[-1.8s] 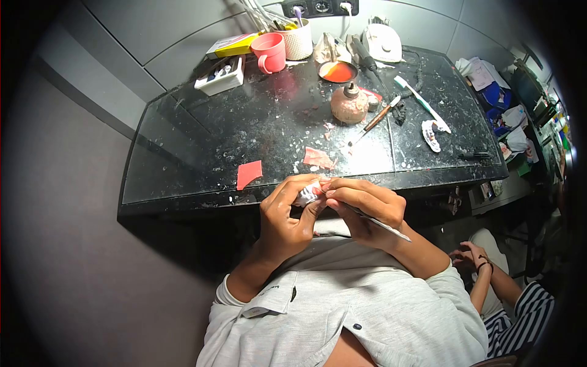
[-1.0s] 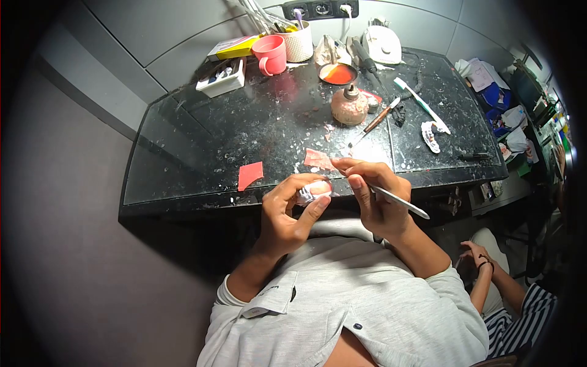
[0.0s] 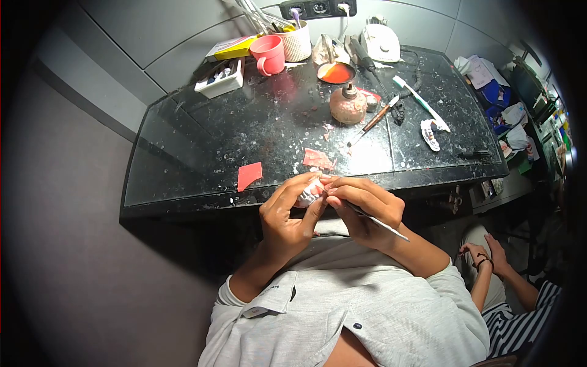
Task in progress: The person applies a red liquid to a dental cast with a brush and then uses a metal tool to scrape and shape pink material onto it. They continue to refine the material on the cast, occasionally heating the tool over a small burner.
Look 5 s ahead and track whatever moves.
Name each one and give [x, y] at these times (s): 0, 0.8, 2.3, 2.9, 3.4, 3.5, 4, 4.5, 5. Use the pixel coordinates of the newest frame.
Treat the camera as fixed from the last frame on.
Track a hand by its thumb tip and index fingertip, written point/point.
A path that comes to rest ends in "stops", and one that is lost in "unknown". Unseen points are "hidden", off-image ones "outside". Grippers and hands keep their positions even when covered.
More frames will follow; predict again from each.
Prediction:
white dental cast with pink wax gums: [312, 192] [314, 197] [313, 188] [314, 208] [315, 210] [314, 209] [300, 225] stops
left hand: [326, 194]/[316, 174] [316, 202]/[323, 187] [325, 194]/[322, 176] [297, 189]/[319, 184] [296, 196]/[319, 189] [297, 195]/[319, 190] [279, 171]/[319, 216] [275, 171]/[319, 222] [280, 171]/[318, 222]
right hand: [331, 197]/[334, 189] [333, 199]/[334, 190] [332, 189]/[333, 182] [333, 204]/[334, 195] [329, 208]/[330, 199] [330, 207]/[329, 199] [331, 216]/[333, 206] [327, 218]/[326, 211] [330, 215]/[330, 209]

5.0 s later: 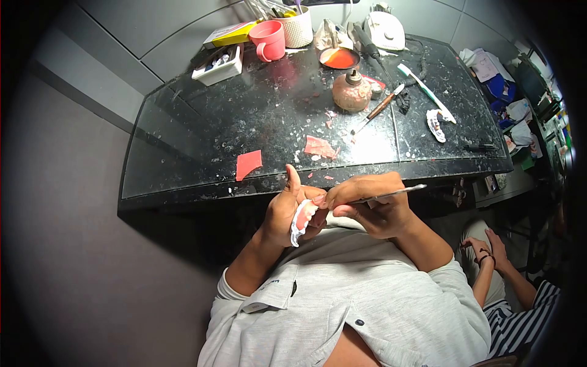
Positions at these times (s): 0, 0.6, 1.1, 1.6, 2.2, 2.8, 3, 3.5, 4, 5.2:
white dental cast with pink wax gums: [303, 220] [315, 185] [313, 183] [312, 187] [316, 193] [317, 207] [314, 211] [321, 202] [310, 193] [308, 196]
slim metal wax carving tool: [372, 198] [394, 197] [369, 216] [373, 213] [380, 204] [374, 199] [376, 197] [375, 185] [377, 211] [370, 215]
left hand: [281, 160]/[321, 213] [326, 194]/[313, 178] [327, 191]/[310, 177] [326, 195]/[314, 179] [309, 198]/[313, 185] [286, 196]/[319, 191] [284, 194]/[320, 196] [299, 202]/[322, 193] [327, 200]/[312, 186] [316, 207]/[309, 188]
right hand: [334, 207]/[334, 200] [353, 190]/[354, 174] [335, 201]/[332, 188] [338, 197]/[336, 186] [339, 199]/[337, 187] [338, 199]/[335, 193] [339, 198]/[334, 193] [342, 175]/[336, 158] [337, 202]/[335, 187] [333, 206]/[329, 197]

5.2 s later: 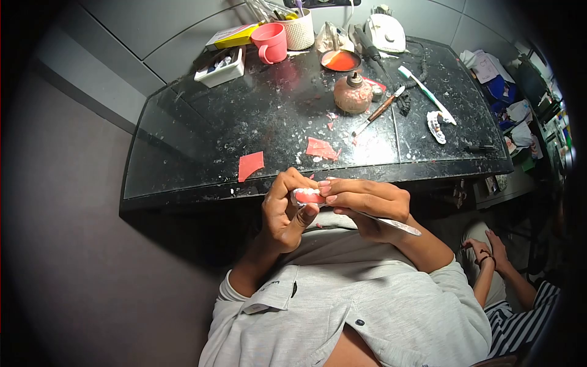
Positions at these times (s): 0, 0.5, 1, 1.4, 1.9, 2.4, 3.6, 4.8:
slim metal wax carving tool: [371, 216] [376, 215] [373, 213] [369, 218] [369, 217] [376, 201] [377, 203] [371, 215]
left hand: [317, 208]/[310, 189] [318, 207]/[313, 189] [332, 203]/[313, 186] [330, 196]/[311, 185] [330, 197]/[310, 184] [324, 202]/[312, 188] [333, 204]/[315, 189] [328, 197]/[310, 185]
right hand: [334, 207]/[330, 197] [339, 205]/[334, 193] [337, 201]/[338, 188] [334, 204]/[333, 193] [337, 199]/[335, 191] [343, 182]/[344, 174] [342, 186]/[342, 177] [336, 203]/[336, 190]

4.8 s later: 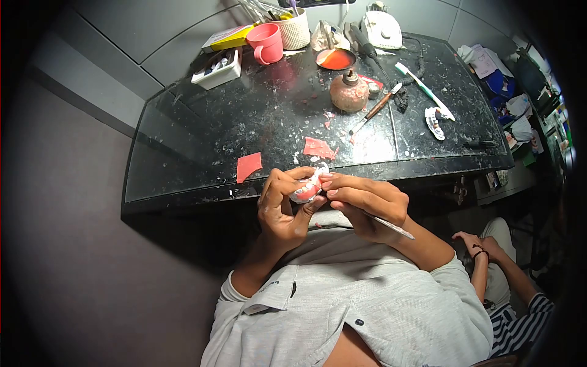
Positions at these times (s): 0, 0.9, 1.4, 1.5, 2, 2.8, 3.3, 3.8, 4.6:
white dental cast with pink wax gums: [309, 187] [307, 188] [307, 187] [307, 188] [309, 191] [309, 194] [307, 209] [307, 210] [310, 206]
slim metal wax carving tool: [368, 215] [368, 211] [385, 188] [383, 197] [370, 209] [370, 207] [372, 207] [372, 208] [379, 189]
left hand: [325, 197]/[306, 185] [324, 197]/[310, 184] [307, 192]/[307, 180] [295, 187]/[305, 179] [303, 195]/[306, 181] [294, 190]/[309, 181] [316, 228]/[323, 197] [315, 227]/[321, 200] [315, 224]/[319, 193]
right hand: [332, 202]/[332, 190] [332, 199]/[333, 188] [350, 181]/[349, 170] [350, 181]/[351, 167] [331, 202]/[330, 190] [332, 198]/[331, 191] [332, 207]/[331, 202] [332, 212]/[332, 206] [346, 206]/[344, 192]

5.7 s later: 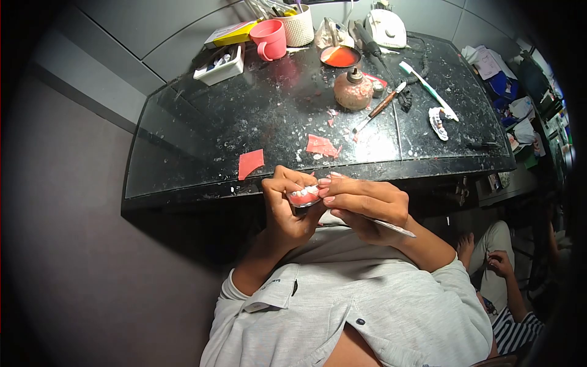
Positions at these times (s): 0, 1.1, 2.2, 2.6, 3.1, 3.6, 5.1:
white dental cast with pink wax gums: [305, 195] [307, 194] [305, 197] [306, 196] [304, 190] [305, 191] [307, 184]
slim metal wax carving tool: [368, 217] [369, 217] [373, 214] [377, 210] [374, 207] [371, 208] [395, 188]
left hand: [331, 200]/[298, 185] [333, 196]/[300, 186] [330, 207]/[298, 184] [322, 208]/[297, 183] [329, 192]/[295, 182] [328, 192]/[297, 187] [295, 200]/[305, 165]
right hand: [333, 209]/[328, 198] [336, 206]/[333, 197] [338, 204]/[336, 197] [339, 201]/[337, 195] [338, 197]/[337, 187] [336, 194]/[334, 188] [366, 178]/[358, 169]

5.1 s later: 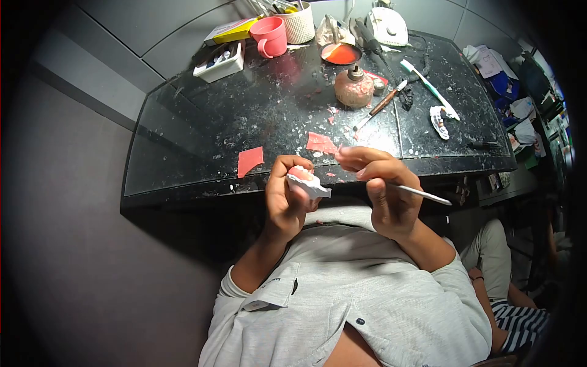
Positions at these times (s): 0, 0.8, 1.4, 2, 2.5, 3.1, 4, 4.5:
white dental cast with pink wax gums: [307, 182] [308, 188] [306, 187] [302, 187] [314, 201] [312, 202] [309, 206] [313, 207]
slim metal wax carving tool: [396, 186] [371, 189] [370, 186] [385, 166] [378, 203] [369, 211] stops
left hand: [295, 198]/[305, 163] [341, 193]/[308, 172] [338, 192]/[303, 173] [312, 201]/[305, 163] [292, 177]/[328, 184] [293, 181]/[326, 187] [285, 182]/[319, 184] [285, 178]/[320, 187]
right hand: [367, 176]/[359, 167] [336, 191]/[332, 186] [339, 186]/[329, 185] [371, 167]/[358, 162] [341, 205]/[340, 193] [330, 214]/[330, 201] stops

